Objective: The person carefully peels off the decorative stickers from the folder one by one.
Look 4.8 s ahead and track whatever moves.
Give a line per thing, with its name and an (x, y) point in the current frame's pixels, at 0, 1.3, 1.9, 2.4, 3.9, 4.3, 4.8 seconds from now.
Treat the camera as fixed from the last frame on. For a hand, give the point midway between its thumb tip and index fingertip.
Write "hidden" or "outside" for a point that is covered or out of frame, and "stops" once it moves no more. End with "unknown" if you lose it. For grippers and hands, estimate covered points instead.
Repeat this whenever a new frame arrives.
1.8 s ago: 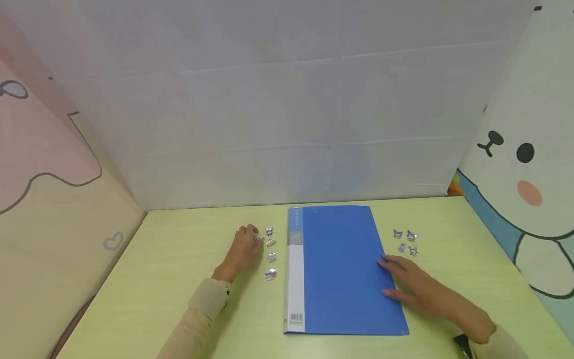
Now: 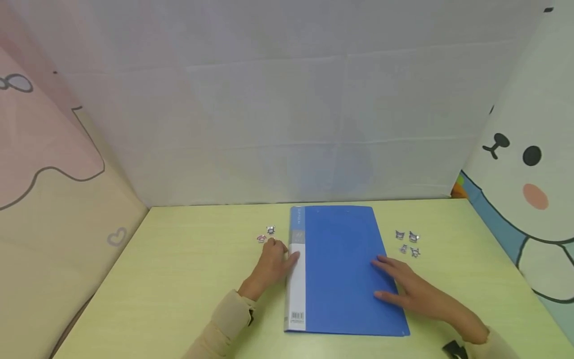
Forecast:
blue folder: (342, 269) (341, 266) (341, 269) (343, 269) (351, 276) (348, 279) (344, 279)
left hand: (291, 254) (298, 234) (314, 224) (328, 216) (377, 268) (373, 301) (369, 321)
right hand: (372, 278) (362, 270) (340, 257) (340, 233) (385, 247) (383, 258) (376, 263)

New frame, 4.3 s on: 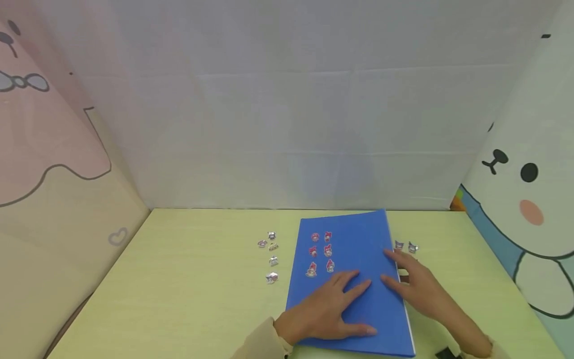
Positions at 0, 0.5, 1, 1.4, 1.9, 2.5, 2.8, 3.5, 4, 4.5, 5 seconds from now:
left hand: (372, 305) (366, 325) (367, 326) (367, 325) (358, 312) (341, 291) (330, 282) (315, 272) (310, 264) stops
right hand: (382, 263) (375, 269) (373, 272) (371, 280) stops

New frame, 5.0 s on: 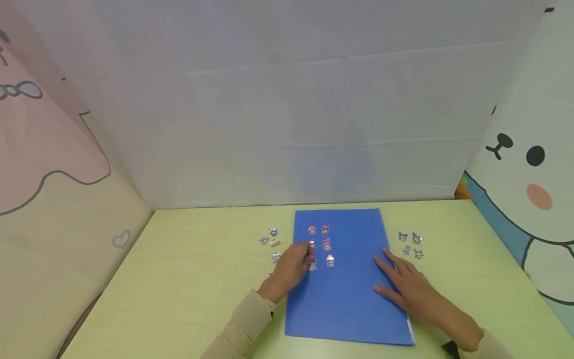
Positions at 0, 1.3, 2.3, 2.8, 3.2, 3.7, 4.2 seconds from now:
pink cartoon sticker: (312, 265) (303, 260) (283, 257) (274, 258) (266, 258) stops
left hand: (312, 256) (301, 252) (281, 251) (271, 251) (266, 252) unknown

